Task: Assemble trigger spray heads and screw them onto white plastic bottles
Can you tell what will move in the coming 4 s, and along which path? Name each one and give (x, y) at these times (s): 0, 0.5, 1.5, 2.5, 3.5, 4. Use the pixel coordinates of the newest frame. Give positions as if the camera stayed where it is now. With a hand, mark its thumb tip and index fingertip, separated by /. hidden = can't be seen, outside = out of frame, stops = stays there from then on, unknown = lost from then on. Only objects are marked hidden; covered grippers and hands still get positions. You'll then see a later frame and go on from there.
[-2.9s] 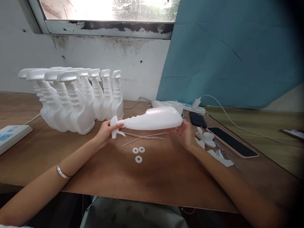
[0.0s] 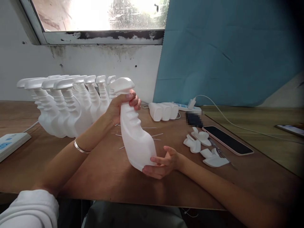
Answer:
white spray bottle with trigger head: (134, 130) (142, 135) (95, 116) (94, 111) stops
white trigger spray head: (192, 144) (192, 144) (192, 144) (196, 145) (142, 146) (141, 148)
left hand: (132, 90)/(131, 99) (135, 108)/(153, 105) (101, 122)/(93, 116) (104, 121)/(90, 105) (135, 153)/(135, 150) (137, 152)/(131, 149)
right hand: (150, 171)/(144, 175) (144, 178)/(141, 187) (142, 167)/(137, 165) (178, 139)/(179, 137) (145, 150)/(141, 143) (143, 152)/(140, 143)

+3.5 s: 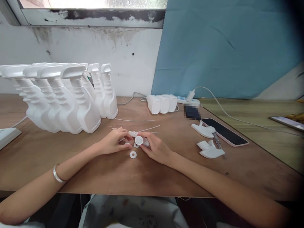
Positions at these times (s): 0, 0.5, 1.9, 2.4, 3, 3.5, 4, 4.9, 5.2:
white trigger spray head: (139, 140) (138, 141) (135, 144) (134, 146) (134, 146) (136, 149) (135, 146) stops
thin white dip tube: (145, 132) (145, 132) (145, 132) (145, 132) (145, 132) (145, 132) (145, 132) (164, 113) (166, 109)
left hand: (132, 146)/(132, 144) (134, 146)/(129, 143) (136, 151)/(135, 145) (135, 150)/(137, 147) (134, 149)/(135, 148) (136, 155)/(136, 147) (135, 148)/(138, 144) (137, 148)/(134, 142) (138, 147)/(136, 142)
right hand: (143, 144)/(138, 136) (141, 145)/(138, 137) (138, 151)/(136, 145) (139, 151)/(134, 147) (139, 151)/(135, 149) (138, 153)/(139, 142) (153, 131)/(150, 130) (143, 135)/(145, 134) (142, 136)/(143, 133)

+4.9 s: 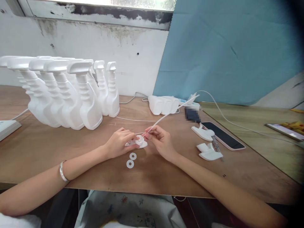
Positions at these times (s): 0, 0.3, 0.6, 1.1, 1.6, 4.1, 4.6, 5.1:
white plastic bottle: (155, 105) (155, 105) (155, 105) (155, 105) (155, 105) hidden hidden (203, 74)
thin white dip tube: (169, 113) (170, 110) (168, 101) (176, 110) (162, 104) (153, 121) (168, 108) (146, 132)
right hand: (146, 134)/(148, 133) (145, 135)/(146, 132) (144, 137)/(143, 134) (142, 136)/(142, 138) (155, 127)/(152, 119) unknown

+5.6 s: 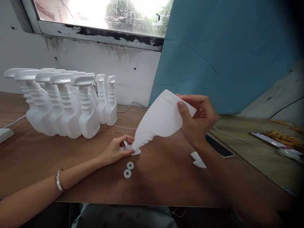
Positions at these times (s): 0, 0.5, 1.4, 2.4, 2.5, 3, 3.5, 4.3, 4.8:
white plastic bottle: (161, 118) (153, 120) (150, 123) (150, 123) (150, 124) (152, 130) (155, 139) (147, 130) (158, 136)
white trigger spray head: (132, 149) (113, 124) (116, 129) (115, 128) (115, 128) (119, 129) (130, 146) (124, 134) (126, 138)
left hand: (134, 152)/(134, 142) (117, 124)/(116, 121) (117, 127)/(119, 129) (117, 127)/(119, 127) (118, 128)/(120, 128) (124, 132)/(122, 127) (124, 146)/(133, 140) (127, 140)/(126, 132) (133, 148)/(123, 143)
right hand: (180, 103)/(182, 100) (169, 128)/(173, 115) (169, 128)/(170, 123) (166, 130)/(169, 118) (166, 128)/(169, 122) (170, 124)/(172, 129) (163, 129)/(162, 134) (164, 126)/(164, 126) (135, 143)/(133, 133)

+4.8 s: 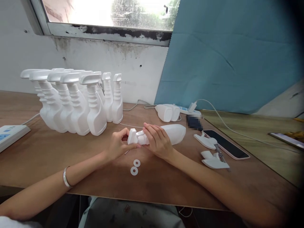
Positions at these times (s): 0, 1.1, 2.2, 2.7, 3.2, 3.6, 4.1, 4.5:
white plastic bottle: (166, 134) (131, 107) (125, 109) stops
white trigger spray head: (134, 136) (135, 80) (127, 80) stops
white trigger spray head: (206, 141) (206, 141) (206, 141) (205, 138) (184, 136) (158, 133) (141, 155) (142, 152)
white ring washer: (137, 163) (137, 163) (137, 163) (138, 160) (137, 157) (137, 143) (136, 146) (135, 147)
left hand: (140, 146)/(130, 141) (129, 146)/(130, 147) (139, 156)/(143, 153) (140, 164)/(142, 160) (141, 162)/(139, 158) (140, 143)/(138, 141) (141, 145)/(135, 144) (141, 146)/(136, 145)
right hand: (142, 142)/(140, 131) (128, 88)/(136, 84) (144, 100)/(147, 97) (200, 141)/(206, 138) unknown

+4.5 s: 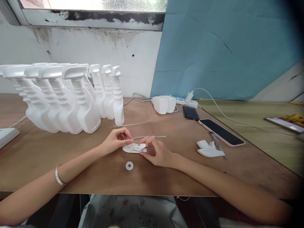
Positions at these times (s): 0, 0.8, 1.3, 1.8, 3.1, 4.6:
white trigger spray head: (134, 148) (136, 149) (135, 149) (134, 149) (141, 148) (132, 147)
thin white dip tube: (148, 136) (148, 136) (148, 136) (148, 136) (149, 112) (158, 102)
left hand: (135, 141)/(130, 140) (136, 156)/(132, 146) (136, 156)/(134, 151) (135, 155)/(134, 151) (137, 153)/(135, 145) (136, 150)/(133, 143)
right hand: (143, 153)/(146, 148) (142, 154)/(138, 148) (138, 155)/(135, 149) (138, 153)/(135, 151) (156, 127)/(154, 125) (136, 136)/(134, 133)

